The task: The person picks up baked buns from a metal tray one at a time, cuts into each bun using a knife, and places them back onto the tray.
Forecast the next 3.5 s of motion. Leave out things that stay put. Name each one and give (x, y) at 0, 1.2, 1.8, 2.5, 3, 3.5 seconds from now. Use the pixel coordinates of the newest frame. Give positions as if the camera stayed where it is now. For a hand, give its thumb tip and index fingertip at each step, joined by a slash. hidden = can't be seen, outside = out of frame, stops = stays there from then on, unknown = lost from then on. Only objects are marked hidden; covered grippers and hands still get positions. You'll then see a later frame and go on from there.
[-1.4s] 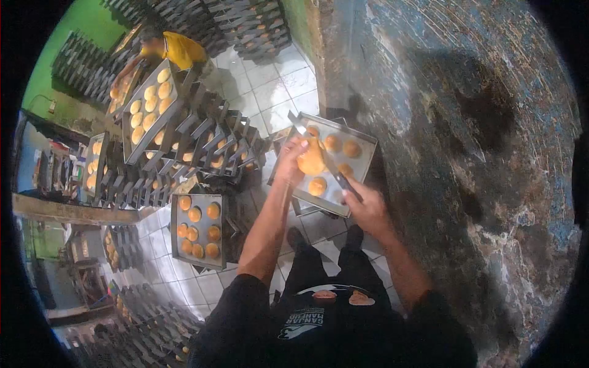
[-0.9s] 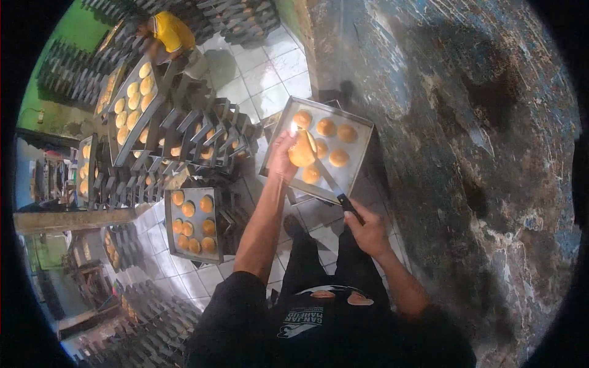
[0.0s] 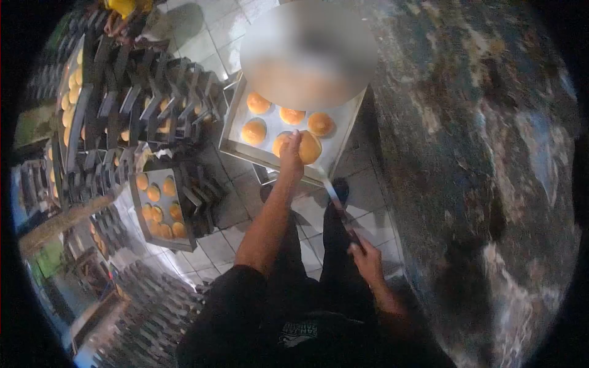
long knife with black handle: (339, 208) (316, 172) (207, 238) (229, 229) (266, 250) (278, 222)
round golden bun: (307, 147) (310, 159) stops
round golden bun: (283, 144) (259, 147) (148, 183) (169, 187) (201, 210) (240, 203)
left hand: (292, 131)/(300, 130) (253, 144)/(261, 129) (116, 168)/(138, 144) (141, 164)/(165, 140) (175, 174)/(190, 160) (220, 169)/(235, 154)
right hand: (353, 245)/(354, 234) (334, 229)/(338, 210) (273, 306)/(270, 271) (289, 293)/(287, 257) (298, 293)/(296, 260) (295, 257)/(297, 223)

